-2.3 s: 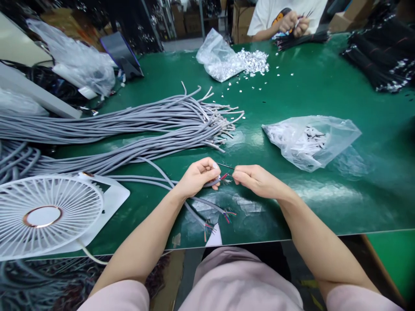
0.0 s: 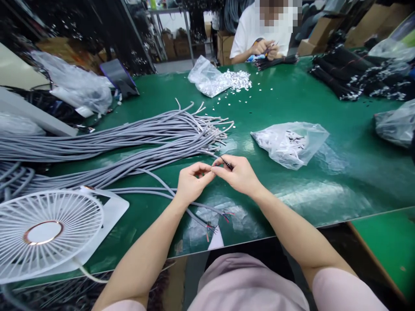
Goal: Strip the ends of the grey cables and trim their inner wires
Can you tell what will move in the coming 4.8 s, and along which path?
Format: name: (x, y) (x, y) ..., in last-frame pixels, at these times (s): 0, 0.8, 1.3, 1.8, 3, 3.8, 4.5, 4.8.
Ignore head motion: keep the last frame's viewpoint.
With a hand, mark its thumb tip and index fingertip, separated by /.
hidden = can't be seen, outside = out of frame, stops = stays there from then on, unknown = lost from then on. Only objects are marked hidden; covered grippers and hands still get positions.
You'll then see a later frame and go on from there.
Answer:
black thread snips: (228, 164) (230, 156) (228, 160) (222, 163) (225, 178) (219, 187) (223, 185) (224, 185)
grey cable: (162, 189) (165, 189) (164, 189) (164, 187) (157, 184) stops
left hand: (216, 172)/(214, 172) (216, 168)/(209, 167) (216, 172)/(209, 178) (215, 179)/(216, 167) (210, 182)/(211, 171) (209, 181)/(211, 182) (209, 173)/(208, 178) (212, 172)/(209, 177)
right hand: (212, 169)/(213, 170) (217, 163)/(219, 166) (216, 167)/(216, 172) (210, 172)/(214, 174) (220, 180)/(213, 173) (212, 190)/(207, 184) (215, 189)/(208, 184) (217, 187)/(210, 186)

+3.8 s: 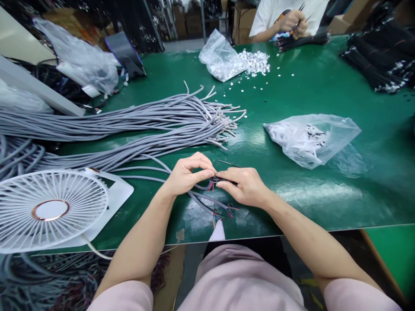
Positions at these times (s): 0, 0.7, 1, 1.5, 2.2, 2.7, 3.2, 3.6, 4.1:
black thread snips: (225, 181) (229, 179) (231, 179) (246, 162) (345, 146) (274, 175) (238, 171) (240, 161) (246, 165)
grey cable: (159, 170) (160, 169) (162, 170) (164, 171) (167, 172) (168, 176) (161, 174) (160, 174) (156, 177)
left hand: (215, 174)/(217, 174) (216, 165)/(214, 170) (219, 165)/(215, 169) (215, 162)/(213, 167) (218, 179)/(217, 183) (217, 188)/(218, 182) (220, 179)/(222, 174) (219, 179)/(222, 175) (217, 212)/(216, 210)
right hand: (218, 183)/(213, 177) (221, 183)/(213, 177) (223, 180)/(215, 179) (243, 162)/(228, 164) (326, 138)/(329, 143) (257, 175)/(251, 175) (225, 177)/(221, 174) (229, 159)/(230, 165) (248, 164)/(249, 157)

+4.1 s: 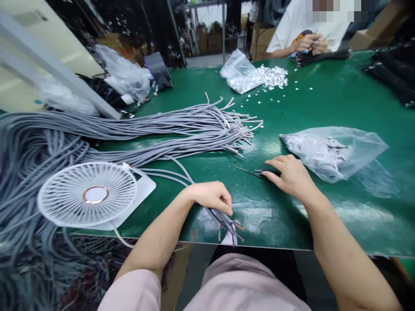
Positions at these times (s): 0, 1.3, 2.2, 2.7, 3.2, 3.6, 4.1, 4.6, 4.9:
thin black pick tool: (250, 172) (252, 171) (263, 172) (268, 171) (264, 160) (264, 159) (267, 155) (264, 156) (263, 156)
grey cable: (178, 176) (235, 191) stops
grey cable: hidden hidden hidden (197, 148) (183, 132) (154, 98) (233, 152) (243, 155) (244, 155)
left hand: (231, 215)/(229, 214) (177, 151)/(178, 148) (171, 146)/(168, 152) (207, 148)/(196, 150) (193, 126)/(188, 136) (176, 107)/(177, 121) (248, 155)/(243, 157) (252, 155)/(252, 155) (252, 157)/(253, 155)
right hand: (263, 172)/(264, 165) (257, 177)/(249, 174) (258, 176)/(249, 175) (261, 172)/(253, 172) (266, 165)/(260, 163) (267, 164)/(261, 163) (270, 160)/(265, 160) (269, 163)/(259, 157) (269, 163)/(258, 157)

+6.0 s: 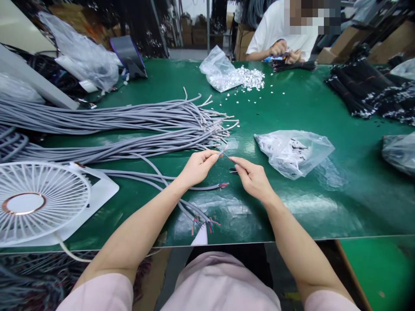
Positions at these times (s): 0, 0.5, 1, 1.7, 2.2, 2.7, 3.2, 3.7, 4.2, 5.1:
thin black pick tool: (230, 159) (233, 162) (230, 164) (229, 160) (230, 161) (236, 161) (240, 164) (238, 165) (241, 184) (249, 173)
grey cable: (217, 155) (221, 157) (219, 157) (218, 156) (219, 157) (220, 156) (224, 159) (224, 161) (226, 163) (223, 166)
left hand: (220, 155)/(224, 158) (222, 160)/(227, 159) (222, 158)/(221, 160) (220, 154)/(218, 164) (220, 156)/(218, 166) (220, 153)/(219, 167) (223, 161)/(222, 163) (224, 162)/(223, 163) (226, 165)/(226, 166) (224, 167)/(224, 168)
right hand: (236, 166)/(227, 159) (236, 166)/(227, 163) (233, 171)/(225, 172) (235, 165)/(226, 161) (234, 165)/(225, 162) (243, 169)/(233, 168) (244, 167)/(239, 166) (243, 168)/(237, 167) (237, 180)/(227, 182) (243, 172)/(236, 173)

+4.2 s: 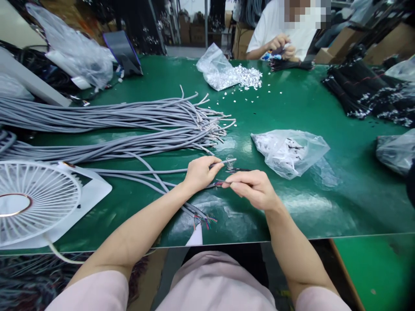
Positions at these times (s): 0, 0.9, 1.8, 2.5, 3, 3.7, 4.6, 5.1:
thin black pick tool: (237, 183) (244, 172) (242, 171) (238, 180) (235, 170) (242, 166) (246, 169) (246, 165)
grey cable: (222, 162) (219, 165) (220, 167) (222, 161) (222, 163) (222, 162) (221, 173) (221, 173)
left hand: (222, 164)/(222, 165) (220, 166)/(220, 167) (218, 168)/(221, 167) (219, 164)/(228, 158) (219, 165)/(226, 160) (220, 164)/(227, 159) (221, 174)/(227, 151) (220, 174)/(228, 155)
right hand: (232, 179)/(222, 182) (239, 171)/(232, 172) (234, 170)/(232, 176) (230, 182)/(222, 181) (228, 169)/(226, 168) (228, 165)/(227, 168) (222, 177)/(217, 170) (223, 176)/(215, 164)

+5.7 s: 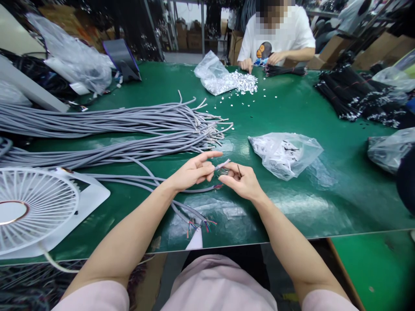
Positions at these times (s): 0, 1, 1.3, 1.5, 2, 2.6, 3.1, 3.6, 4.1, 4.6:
black thread snips: (230, 173) (230, 173) (236, 172) (236, 172) (243, 165) (239, 178) (238, 177) (255, 168) (243, 172) (237, 176)
thin black pick tool: (239, 171) (237, 170) (235, 182) stops
grey cable: (217, 167) (214, 165) (212, 161) (213, 162) (211, 163) (213, 167) (215, 167) (216, 169) (216, 175) (218, 181)
left hand: (218, 167)/(223, 154) (216, 165)/(220, 164) (214, 163)/(217, 162) (215, 162)/(216, 162) (217, 159)/(217, 169) (220, 168)/(221, 168) (221, 168)/(219, 169) (221, 170)/(220, 173) (223, 176)/(222, 178) (224, 184)/(221, 187)
right hand: (218, 177)/(217, 170) (236, 171)/(234, 179) (231, 176)/(230, 170) (240, 173)/(236, 168) (242, 163)/(241, 161) (232, 172)/(228, 176) (231, 172)/(228, 176) (249, 156)/(247, 159) (234, 172)/(228, 170) (231, 177)/(231, 184)

